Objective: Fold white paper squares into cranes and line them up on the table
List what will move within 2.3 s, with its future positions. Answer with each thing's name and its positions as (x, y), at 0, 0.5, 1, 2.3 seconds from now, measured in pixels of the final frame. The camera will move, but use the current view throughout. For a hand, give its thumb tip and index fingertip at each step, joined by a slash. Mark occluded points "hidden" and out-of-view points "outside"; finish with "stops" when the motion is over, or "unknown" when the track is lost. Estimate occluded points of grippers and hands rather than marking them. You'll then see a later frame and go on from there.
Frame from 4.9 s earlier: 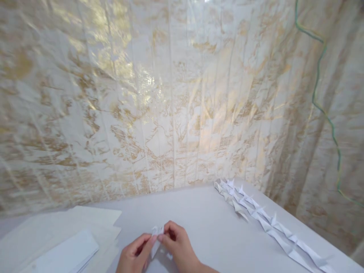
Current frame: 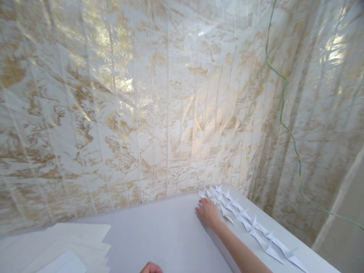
right hand: (200, 206)/(199, 203) outside outside outside

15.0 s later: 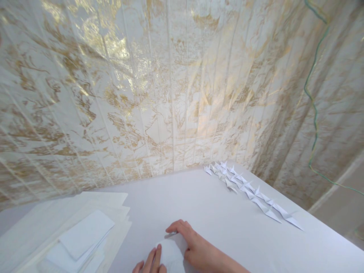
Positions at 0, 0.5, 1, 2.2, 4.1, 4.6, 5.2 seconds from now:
white paper square: (171, 254) (170, 252) (162, 268) (160, 253) stops
right hand: (194, 257)/(168, 236) (184, 260)/(169, 229) outside/(159, 263) (170, 243)/(160, 239) (171, 238)/(162, 235) (173, 240)/(163, 235) (169, 256)/(161, 241)

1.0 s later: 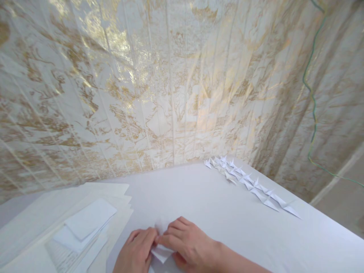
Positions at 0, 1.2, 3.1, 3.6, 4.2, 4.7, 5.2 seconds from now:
white paper square: (161, 249) (159, 236) (161, 236) (161, 236) (161, 235) (162, 238) (165, 233)
right hand: (173, 255)/(157, 243) (168, 228)/(159, 224) (169, 224)/(162, 222) (171, 226)/(162, 222) (168, 239)/(160, 226) (176, 243)/(161, 227) (183, 241)/(169, 219)

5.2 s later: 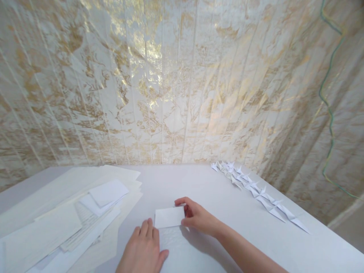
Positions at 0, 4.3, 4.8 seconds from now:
right hand: (186, 227)/(174, 206) (171, 220)/(173, 222) (164, 229)/(165, 222)

